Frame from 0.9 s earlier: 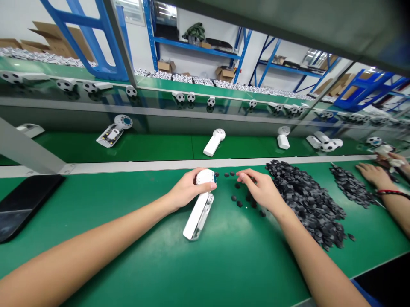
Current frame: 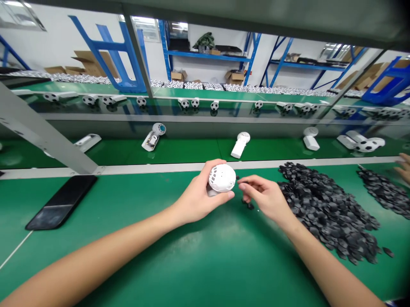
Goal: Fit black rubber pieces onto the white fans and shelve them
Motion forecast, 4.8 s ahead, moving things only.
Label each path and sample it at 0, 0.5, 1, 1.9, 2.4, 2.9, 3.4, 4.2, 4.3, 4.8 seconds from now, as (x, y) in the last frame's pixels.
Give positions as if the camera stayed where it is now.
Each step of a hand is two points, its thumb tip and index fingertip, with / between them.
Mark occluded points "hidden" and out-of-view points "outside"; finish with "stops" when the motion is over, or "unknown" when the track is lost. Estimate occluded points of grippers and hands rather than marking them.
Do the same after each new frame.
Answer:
white handheld fan: (221, 180) (224, 185) (226, 188) (226, 191) (226, 194) (223, 193) (225, 198) (205, 199) (203, 199) (207, 195)
small black rubber piece: (240, 182) (236, 194) (232, 199) hidden hidden hidden hidden hidden hidden hidden
small black rubber piece: hidden hidden hidden hidden hidden hidden (248, 181) (228, 193) (226, 197) (220, 212)
left hand: (234, 194)/(226, 166) (230, 199)/(229, 172) (230, 203)/(231, 175) (244, 214)/(231, 180) (245, 218)/(233, 183) (239, 212)/(232, 190) (238, 216)/(231, 192) (212, 217)/(212, 192) (211, 216)/(208, 190) (214, 216)/(212, 187)
right hand: (242, 183)/(238, 184) (236, 198)/(237, 204) (231, 199)/(235, 205) (228, 201)/(234, 175) (229, 204)/(231, 180) (246, 174)/(240, 173) (240, 180)/(240, 181) (231, 196)/(225, 190) (230, 199)/(223, 194) (220, 214)/(226, 218)

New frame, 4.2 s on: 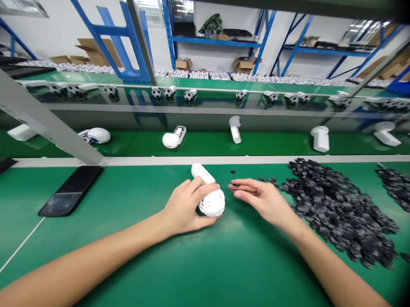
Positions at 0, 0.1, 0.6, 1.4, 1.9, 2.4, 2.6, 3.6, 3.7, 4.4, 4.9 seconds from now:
white handheld fan: (209, 194) (206, 194) (207, 190) (206, 192) (202, 190) (202, 178) (205, 179) (207, 181) (206, 181) (210, 179) (224, 193)
small black rubber piece: (233, 188) (231, 193) (225, 208) (221, 210) hidden hidden hidden hidden hidden hidden hidden
small black rubber piece: (233, 171) (233, 171) (233, 171) (233, 171) (233, 174) (229, 193) (223, 201) hidden hidden hidden hidden
left hand: (216, 213)/(217, 188) (215, 211)/(213, 186) (218, 212)/(217, 182) (229, 220)/(220, 187) (220, 206)/(217, 185) (219, 204)/(217, 182) (218, 206)/(221, 186) (214, 199)/(214, 194) (213, 197)/(213, 193) (216, 207)/(217, 185) (216, 216)/(227, 197)
right hand: (236, 192)/(231, 186) (235, 195)/(228, 190) (225, 211)/(231, 215) (223, 213)/(229, 215) (236, 178)/(232, 173) (230, 193)/(227, 193) (224, 203)/(225, 205) (256, 188)/(252, 189) (255, 192)/(254, 193) (229, 204)/(226, 203) (220, 211)/(223, 210)

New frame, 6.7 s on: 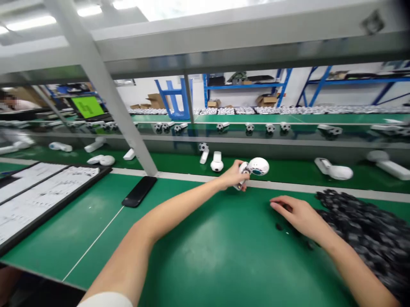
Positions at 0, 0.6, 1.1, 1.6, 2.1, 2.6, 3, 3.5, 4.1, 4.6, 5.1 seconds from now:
white handheld fan: (251, 171) (217, 220) (217, 210) (218, 215) (224, 212) (222, 207) (225, 207) (218, 204) (219, 204) (231, 193) (238, 199)
small black rubber piece: hidden hidden hidden (269, 205) (242, 210) (240, 211) (242, 214) hidden hidden hidden hidden
small black rubber piece: hidden hidden hidden hidden hidden hidden hidden hidden (278, 223) (252, 217) (250, 218)
left hand: (248, 178)/(245, 169) (235, 237)/(234, 239) (230, 216)/(223, 190) (228, 210)/(225, 192) (236, 201)/(237, 195) (247, 219)/(241, 197) (247, 218)/(242, 200) (239, 204)/(238, 201) (227, 185)/(229, 194) (241, 211)/(240, 189) (255, 232)/(249, 198)
right hand: (272, 204)/(268, 202) (256, 208)/(247, 196) (275, 207)/(272, 206) (267, 209)/(267, 208) (243, 212)/(244, 216) (240, 211)/(246, 219) (242, 212)/(248, 219) (276, 212)/(279, 216) (279, 225)/(280, 227) (252, 218)/(251, 219) (245, 220)/(252, 225)

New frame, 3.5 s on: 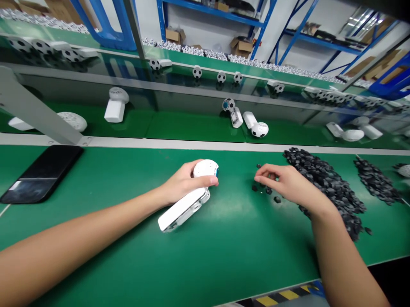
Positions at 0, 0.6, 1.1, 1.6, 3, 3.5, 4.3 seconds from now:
white handheld fan: (194, 193) (195, 185) (217, 176) (224, 183) (220, 189) (210, 176) (212, 177)
small black rubber piece: hidden (255, 188) (236, 191) (233, 193) hidden hidden hidden
small black rubber piece: hidden hidden hidden hidden hidden (234, 191) (223, 194)
left hand: (220, 178)/(216, 172) (203, 154)/(205, 164) (226, 190)/(223, 159) (241, 209)/(232, 168) (228, 206)/(233, 173) (213, 194)/(218, 168) (231, 202)/(219, 171)
right hand: (256, 179)/(257, 181) (256, 189)/(256, 191) (238, 194)/(235, 193) (228, 197)/(235, 201) (256, 163)/(263, 172) (237, 192)/(237, 199) (223, 192)/(227, 199)

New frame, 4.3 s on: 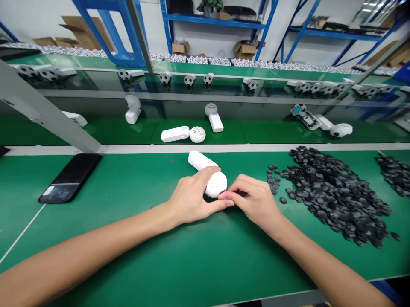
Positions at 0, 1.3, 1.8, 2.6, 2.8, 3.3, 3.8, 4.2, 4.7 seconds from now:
white handheld fan: (212, 177) (206, 182) (202, 181) (199, 168) (202, 168) (204, 172) (203, 174) (201, 173) (194, 163)
left hand: (231, 202)/(219, 172) (221, 199)/(218, 176) (221, 194)/(217, 173) (216, 195)/(224, 174) (217, 197)/(227, 176) (230, 208)/(228, 183) (228, 202)/(227, 186) (218, 190)/(219, 181) (216, 186)/(212, 161)
right hand: (222, 192)/(227, 198) (230, 174)/(235, 157) (241, 183)/(238, 184) (232, 201)/(226, 194) (225, 195)/(225, 197) (219, 197)/(227, 200) (226, 191)/(228, 196) (246, 178)/(240, 177) (237, 177)/(236, 180)

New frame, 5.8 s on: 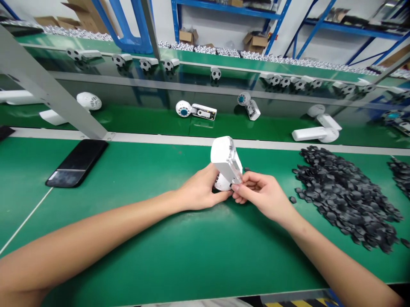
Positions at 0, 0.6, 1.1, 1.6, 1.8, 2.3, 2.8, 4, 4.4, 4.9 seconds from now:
white handheld fan: (225, 166) (236, 166) (246, 175) (319, 205) (235, 156) (199, 110) stops
white handheld fan: (77, 107) (77, 107) (77, 107) (77, 107) (77, 107) (77, 107) (135, 98) (227, 192) (225, 192) (220, 188)
left hand: (231, 193)/(233, 178) (231, 194)/(234, 178) (238, 201)/(235, 191) (246, 208)/(242, 197) (222, 163)/(222, 163) (173, 112)/(169, 108) (152, 111)/(130, 91) (227, 166)/(230, 155) (244, 179)/(235, 159) (239, 176)/(232, 157)
right hand: (230, 188)/(236, 191) (229, 186)/(241, 194) (262, 172)/(247, 160) (275, 183)/(272, 158) (264, 166)/(263, 148) (253, 170)/(245, 167) (246, 175)/(240, 173) (235, 178)/(236, 183) (238, 177)/(241, 183) (260, 172)/(250, 172)

